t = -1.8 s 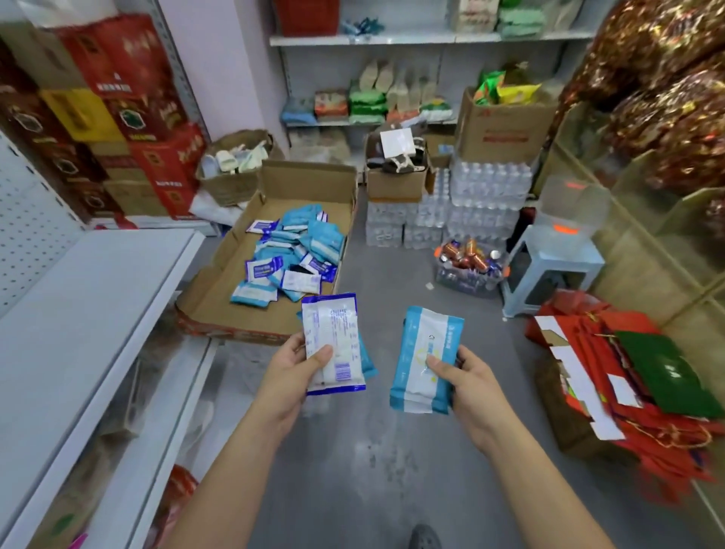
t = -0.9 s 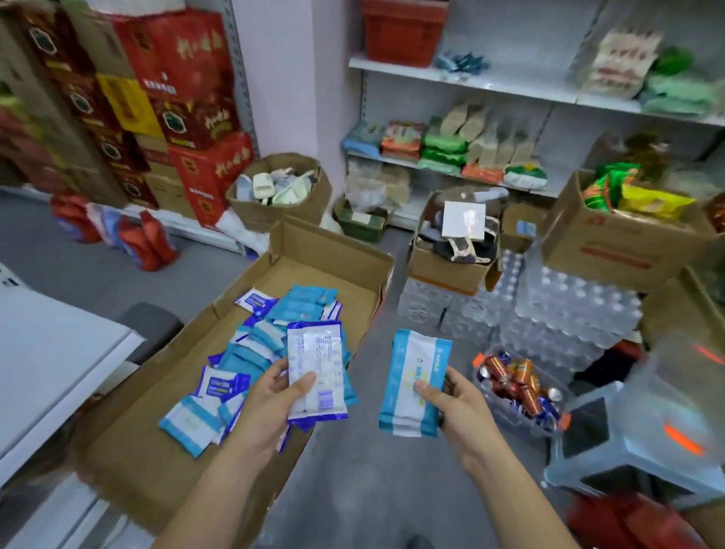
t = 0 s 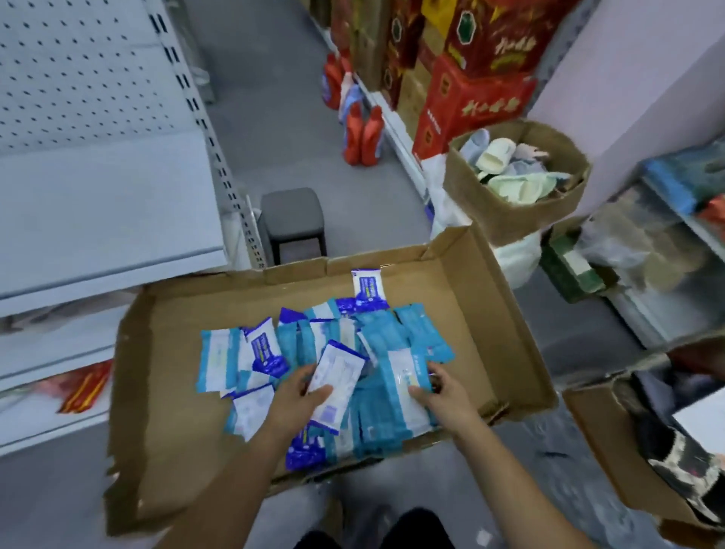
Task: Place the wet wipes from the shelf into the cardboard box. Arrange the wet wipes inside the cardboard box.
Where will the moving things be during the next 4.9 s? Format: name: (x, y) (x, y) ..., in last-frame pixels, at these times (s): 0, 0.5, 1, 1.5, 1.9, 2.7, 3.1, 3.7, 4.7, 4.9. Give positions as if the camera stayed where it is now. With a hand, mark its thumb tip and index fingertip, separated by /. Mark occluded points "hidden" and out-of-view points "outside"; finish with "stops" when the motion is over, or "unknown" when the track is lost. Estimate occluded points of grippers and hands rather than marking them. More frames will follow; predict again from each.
white and purple wipes pack: (335, 385) (324, 394) (355, 424) stops
teal wipes pack: (408, 391) (392, 367) (406, 366) hidden hidden hidden hidden hidden hidden hidden
teal wipes pack: (219, 360) (219, 360) (219, 360) (227, 353) (259, 349) (235, 361) (202, 380) (215, 390) (195, 312) (194, 307)
teal wipes pack: hidden (344, 338) (344, 338) (315, 327) (304, 316) (258, 313) (219, 336) (272, 356) (238, 305) (233, 303)
left hand: (329, 390)/(327, 372) (318, 397)/(313, 385) (307, 389)/(309, 382) (243, 355)/(216, 357) (276, 363)/(247, 347) (234, 376)/(224, 369) (192, 381)/(195, 398) (205, 390)/(226, 364) (191, 305)/(194, 293) (191, 304)/(191, 288)
right hand: (412, 392)/(414, 370) (397, 363)/(390, 346) (414, 355)/(412, 349) (315, 317)/(309, 305) (304, 303)/(296, 292) (258, 301)/(251, 297) (216, 323)/(212, 321) (264, 343)/(261, 339) (238, 301)/(228, 290) (243, 302)/(229, 285)

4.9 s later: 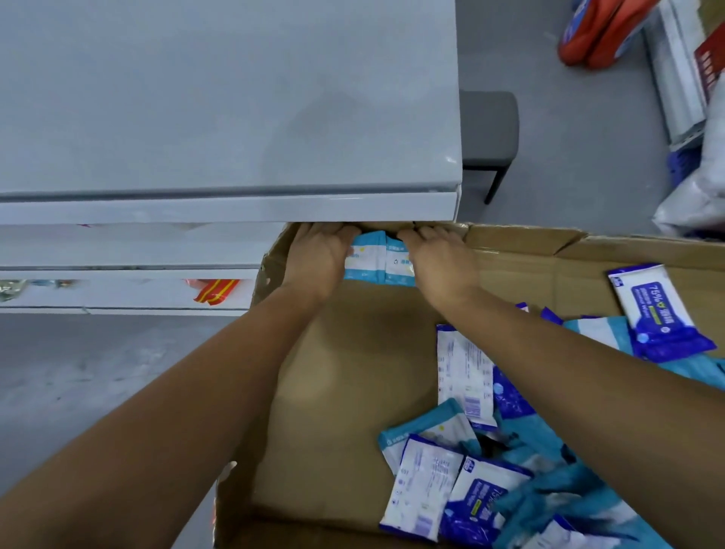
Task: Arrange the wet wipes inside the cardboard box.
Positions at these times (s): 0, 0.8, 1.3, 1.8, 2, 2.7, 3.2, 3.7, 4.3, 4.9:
teal wipes pack: (428, 432) (445, 428) (402, 435) (389, 398) (372, 394) (359, 396) (370, 396) (342, 390) (339, 384) (355, 392)
teal wipes pack: hidden (583, 386) (583, 386) (563, 375) (581, 383) (560, 356) (540, 338) (474, 318) (455, 333) (436, 385)
left hand: (352, 251)/(356, 226) (435, 450)/(431, 408) (414, 421)/(403, 411) (389, 398)/(382, 371) (375, 385)/(368, 363) (360, 379)/(358, 365) (367, 386)/(371, 368) (340, 381)/(341, 363) (335, 375)/(334, 354) (349, 382)/(348, 361)
right hand: (422, 267)/(408, 235) (484, 393)/(505, 401) (499, 440)/(509, 439) (547, 385)/(573, 395) (589, 369)/(594, 350) (578, 356)/(558, 334) (551, 348)/(575, 313) (470, 325)/(470, 283) (466, 339)/(463, 316) (445, 379)/(438, 363)

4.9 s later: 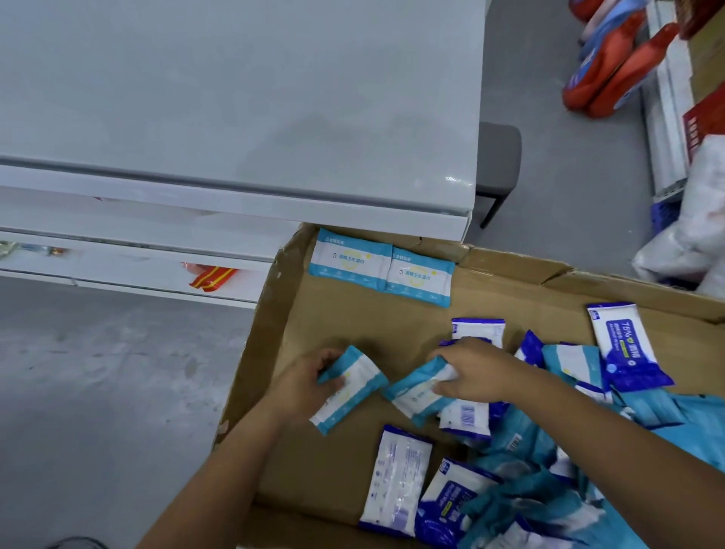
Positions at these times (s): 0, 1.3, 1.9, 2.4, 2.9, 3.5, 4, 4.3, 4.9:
teal wipes pack: (347, 388) (341, 327) (341, 307) (326, 305) stops
teal wipes pack: (424, 389) (434, 345) (406, 321) (411, 322) stops
teal wipes pack: hidden hidden hidden hidden (616, 452) (667, 472) (683, 449) (664, 419) (593, 376)
teal wipes pack: hidden hidden hidden hidden hidden (512, 409) (521, 408) (523, 419) (434, 403)
left hand: (342, 378)/(343, 359) (349, 320)/(356, 308) (336, 297)/(351, 276) (357, 318)/(371, 297) (563, 438)/(544, 403) (530, 421)/(528, 407) (538, 403)/(534, 409) (541, 387)/(527, 406) (452, 395)/(456, 380)
right hand: (432, 385)/(427, 370) (432, 349)/(434, 328) (410, 317)/(419, 296) (437, 323)/(440, 297) (607, 449)/(637, 462) (671, 478)/(685, 487) (695, 461)/(700, 470) (672, 444)/(716, 419) (613, 392)/(603, 360)

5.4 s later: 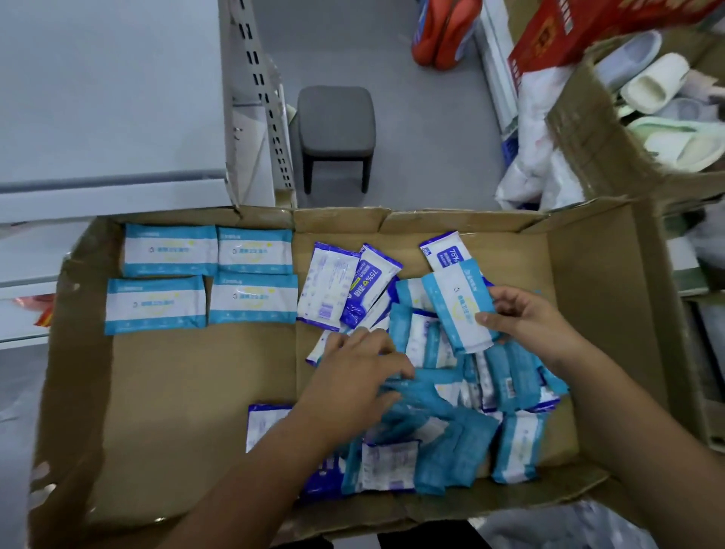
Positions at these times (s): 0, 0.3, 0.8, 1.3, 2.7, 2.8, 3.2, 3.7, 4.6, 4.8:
teal wipes pack: hidden (325, 355) (252, 320) (196, 311) (194, 306) (173, 268) (182, 250) (160, 248) stops
teal wipes pack: (462, 306) (444, 297) (382, 300) (335, 297) (281, 269) (256, 255) (243, 248) stops
teal wipes pack: hidden hidden hidden hidden hidden hidden hidden (503, 356) (542, 370) (555, 365)
left hand: (401, 393)/(410, 374) (320, 370)/(329, 371) (240, 334)/(222, 296) (180, 322)/(186, 311) (197, 293)/(205, 276) (176, 252)/(184, 234) (170, 246)/(185, 222) (301, 301)/(310, 291) (456, 352)/(444, 306) (444, 332)/(433, 307)
right hand: (479, 319)/(474, 303) (458, 310)/(456, 291) (401, 310)/(396, 292) (350, 303)/(340, 283) (295, 264)/(278, 253) (267, 247)/(255, 234) (271, 262)/(255, 228) (337, 271)/(326, 257) (513, 369)/(538, 361) (542, 346)/(563, 366)

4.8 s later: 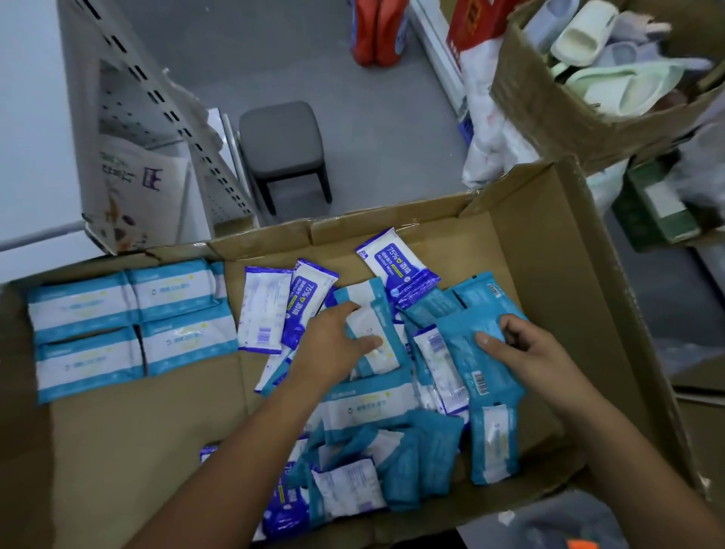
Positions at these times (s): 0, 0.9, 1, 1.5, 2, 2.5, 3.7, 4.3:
teal wipes pack: (372, 338) (314, 375) (309, 377) (256, 370) (197, 362) (166, 370) (79, 361) (79, 361)
teal wipes pack: (480, 355) (430, 341) (424, 340) (384, 302) (306, 293) (275, 322) (173, 339) (173, 339)
left hand: (380, 337)/(367, 312) (313, 370)/(310, 358) (307, 374)/(306, 360) (251, 369)/(253, 349) (186, 355)/(191, 344) (155, 361)/(162, 350) (181, 355)/(184, 340) (346, 344)/(326, 318)
right hand: (472, 335)/(507, 350) (445, 347)/(461, 342) (437, 349)/(451, 314) (392, 310)/(391, 282) (316, 274)/(325, 264) (281, 316)/(298, 301) (254, 307)/(257, 291) (412, 336)/(415, 325)

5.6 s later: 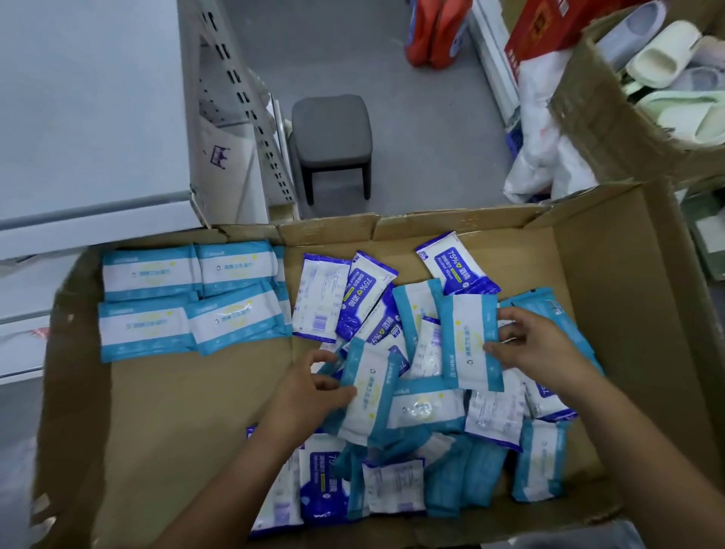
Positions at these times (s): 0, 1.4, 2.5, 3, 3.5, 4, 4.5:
teal wipes pack: (426, 406) (426, 406) (426, 406) (426, 406) (435, 406) (381, 384) (332, 380)
teal wipes pack: (366, 392) (188, 433) (143, 382) stops
teal wipes pack: (471, 342) (242, 392) (239, 369) stops
teal wipes pack: (548, 317) (548, 317) (548, 317) (548, 317) (545, 320) (542, 337) (501, 328)
left hand: (357, 386)/(342, 365) (172, 431)/(166, 400) (221, 399)/(231, 390) (392, 352)/(398, 333) (429, 415)/(425, 376) (375, 376)/(377, 368) (334, 372)/(338, 359)
right hand: (485, 348)/(483, 323) (241, 383)/(228, 361) (294, 359)/(289, 343) (475, 363)/(481, 333) (542, 347)/(546, 335) (543, 349)/(569, 337) (519, 339)/(501, 320)

